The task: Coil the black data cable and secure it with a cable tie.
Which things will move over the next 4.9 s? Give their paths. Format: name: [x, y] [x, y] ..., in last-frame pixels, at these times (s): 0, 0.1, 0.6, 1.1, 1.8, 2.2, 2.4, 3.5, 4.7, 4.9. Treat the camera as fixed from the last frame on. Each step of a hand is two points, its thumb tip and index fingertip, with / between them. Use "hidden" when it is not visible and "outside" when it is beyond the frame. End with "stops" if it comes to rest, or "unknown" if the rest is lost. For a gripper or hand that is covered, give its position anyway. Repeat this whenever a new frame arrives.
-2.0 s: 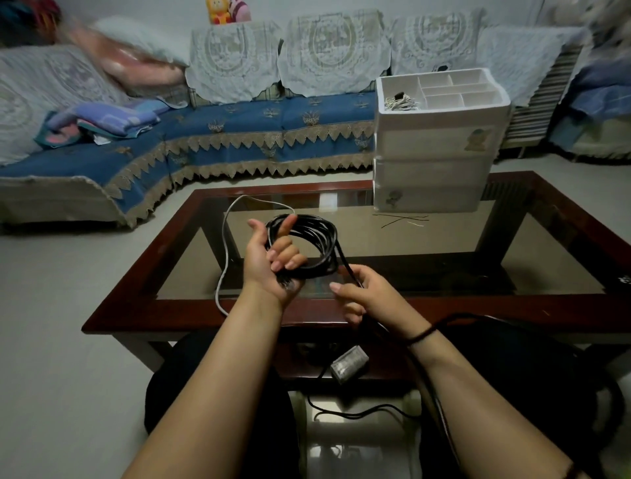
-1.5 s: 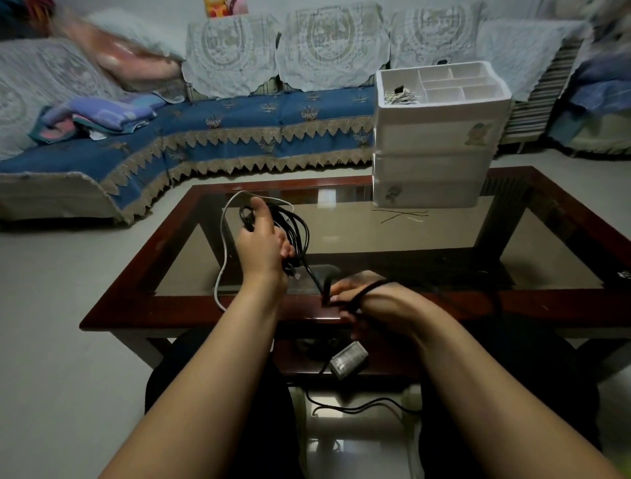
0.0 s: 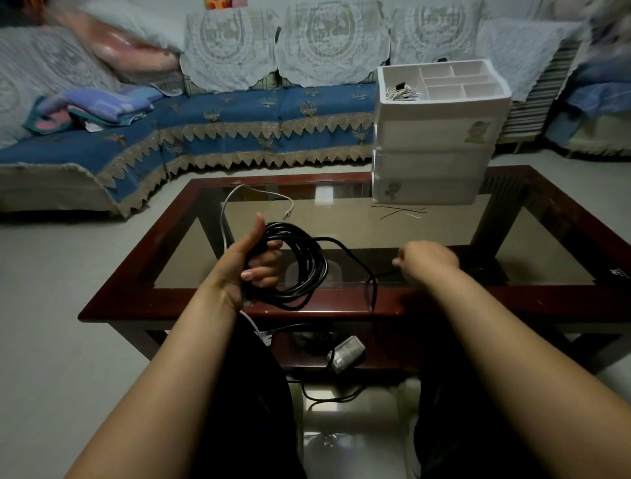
black data cable: [288, 265] [297, 269] [323, 275] [324, 268] [328, 282] [335, 284] [308, 250] [299, 244] [267, 239] [295, 256]
left hand: [269, 218]/[277, 250] [286, 218]/[286, 251] [302, 224]/[317, 263] [321, 246]/[303, 260] [323, 251]/[309, 271] [326, 235]/[323, 270] [266, 206]/[285, 239] [300, 213]/[309, 245] [254, 204]/[261, 226] [267, 208]/[292, 236]
right hand: [398, 257]/[409, 259] [382, 261]/[380, 249] [319, 259]/[327, 262] [332, 276]/[324, 278] [340, 269]/[337, 279] [357, 257]/[364, 267] [356, 278]/[355, 274] [320, 296]/[321, 295] [382, 272]/[378, 274] [384, 250]/[384, 233]

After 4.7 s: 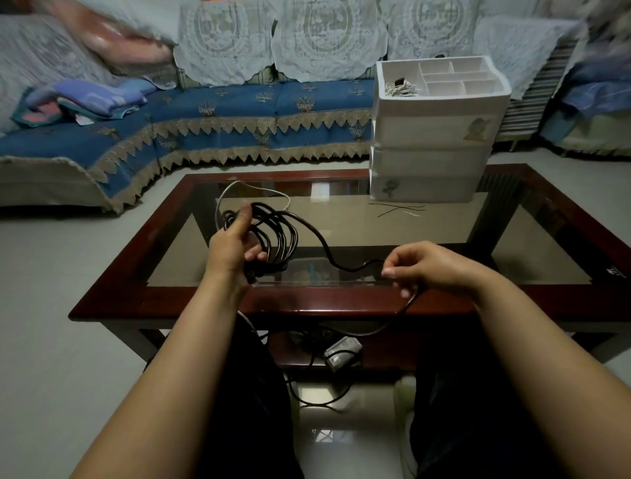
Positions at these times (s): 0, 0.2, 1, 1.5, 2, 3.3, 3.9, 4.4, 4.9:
black data cable: [264, 237] [293, 255] [336, 280] [334, 272] [298, 230] [283, 234] [303, 248] [332, 286] [333, 264]
left hand: [251, 201]/[257, 223] [265, 206]/[289, 234] [368, 285]/[347, 288] [315, 221]/[318, 260] [268, 204]/[264, 225] [265, 207]/[272, 229] [315, 213]/[317, 253] [319, 229]/[329, 283] [321, 226]/[308, 249]
right hand: [381, 271]/[377, 273] [383, 248]/[383, 231] [360, 251]/[386, 262] [376, 245]/[369, 251] [372, 249]/[346, 247] [353, 280]/[347, 270] [311, 285]/[311, 264] [322, 262]/[342, 245] [347, 253]/[320, 254]

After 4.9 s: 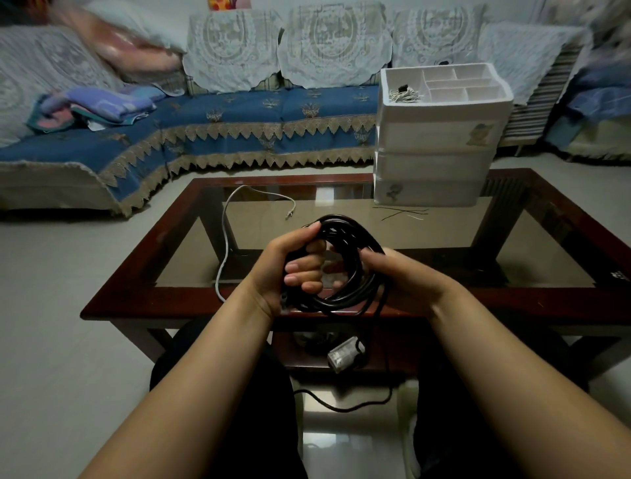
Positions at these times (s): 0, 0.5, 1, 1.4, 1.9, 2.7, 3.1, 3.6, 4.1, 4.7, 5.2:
black data cable: [337, 265] [341, 269] [332, 269] [276, 224] [274, 240] [349, 292] [344, 279] [343, 280] [337, 266] [272, 230] [311, 243]
left hand: [325, 228]/[313, 250] [334, 256]/[307, 270] [321, 242]/[335, 252] [246, 212]/[259, 208] [256, 212]/[268, 225] [337, 233]/[344, 273] [338, 246]/[321, 262] [320, 228]/[323, 269] [303, 218]/[312, 251] [219, 221]/[244, 236] [312, 197]/[316, 233]
right hand: [350, 254]/[325, 256] [348, 249]/[352, 262] [376, 225]/[385, 259] [349, 279]/[346, 283] [337, 283]/[330, 271] [322, 255]/[325, 240] [354, 264]/[331, 257] [357, 237]/[335, 264] [362, 232]/[353, 259] [361, 267]/[358, 265] [319, 268]/[314, 265]

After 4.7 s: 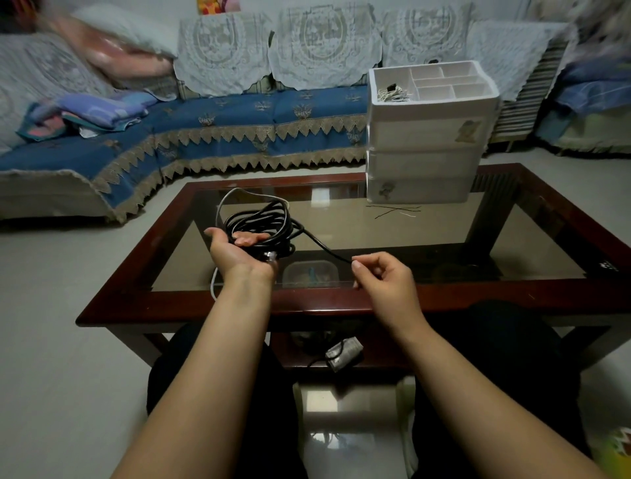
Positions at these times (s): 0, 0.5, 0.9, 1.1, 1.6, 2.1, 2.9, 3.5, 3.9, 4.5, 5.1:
black data cable: [263, 230] [302, 242] [341, 293] [341, 298] [344, 305] [336, 290] [276, 221] [309, 239] [319, 266] [341, 304] [333, 278]
left hand: [211, 223]/[236, 237] [301, 196]/[307, 231] [334, 236]/[339, 278] [327, 222]/[348, 287] [353, 278]/[326, 290] [320, 243]/[317, 271] [230, 197]/[245, 219] [296, 204]/[306, 230] [330, 227]/[332, 250] [335, 239]/[339, 286] [324, 253]/[321, 261]
right hand: [353, 264]/[350, 262] [311, 266]/[306, 263] [314, 278]/[321, 247] [325, 266]/[324, 242] [322, 255]/[327, 250] [354, 244]/[340, 278] [353, 263]/[352, 261] [345, 274]/[330, 273] [331, 279]/[322, 259] [333, 255]/[325, 250] [332, 248]/[329, 264]

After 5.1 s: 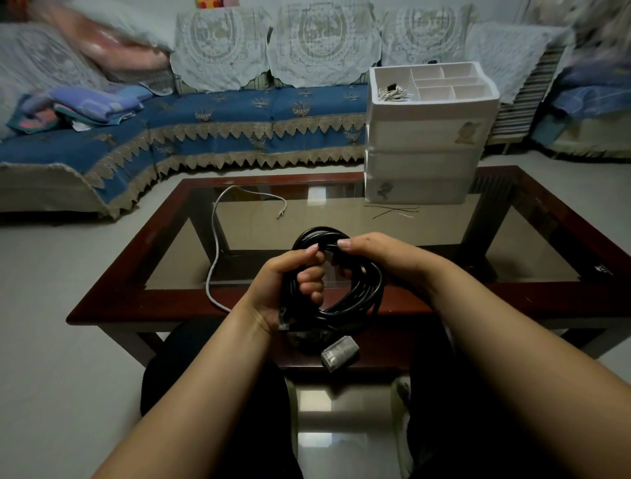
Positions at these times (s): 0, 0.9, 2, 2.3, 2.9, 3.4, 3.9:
black data cable: [333, 278] [291, 234] [336, 297] [348, 287] [337, 250] [329, 215] [338, 218]
left hand: [326, 253]/[322, 262] [236, 202]/[257, 228] [309, 220]/[345, 266] [308, 210]/[358, 268] [326, 206]/[323, 232] [320, 184]/[314, 198] [328, 197]/[320, 205]
right hand: [333, 248]/[329, 264] [354, 269]/[346, 255] [311, 279]/[315, 264] [319, 252]/[330, 237] [349, 207]/[319, 235] [337, 212]/[331, 203] [345, 213]/[346, 205]

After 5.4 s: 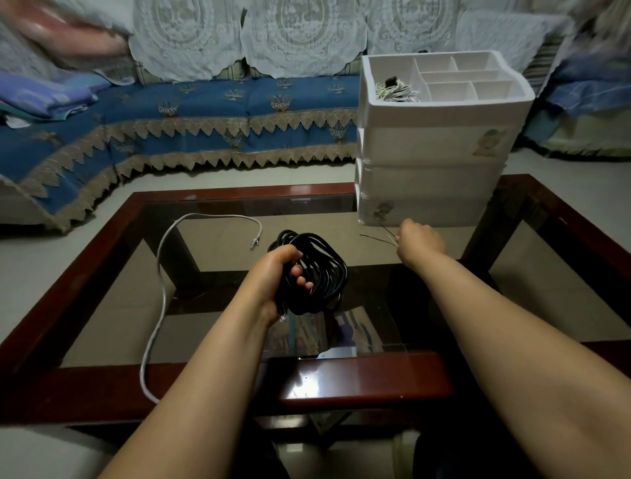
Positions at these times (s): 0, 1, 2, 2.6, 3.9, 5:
black data cable: [310, 272] [328, 326] [328, 325] [330, 315] [346, 316] [356, 318]
black twist tie: [390, 233] [309, 261] [306, 267] [307, 260] [309, 270] [327, 274]
left hand: [304, 254]/[298, 262] [343, 270]/[319, 310] [340, 276]/[323, 307] [320, 264]/[333, 272] [318, 279]/[317, 267] [327, 270]/[329, 274]
right hand: [405, 238]/[406, 232] [314, 309]/[304, 255] [311, 298]/[313, 270] [313, 286]/[325, 260] [318, 314]/[328, 277] [327, 313]/[337, 268]

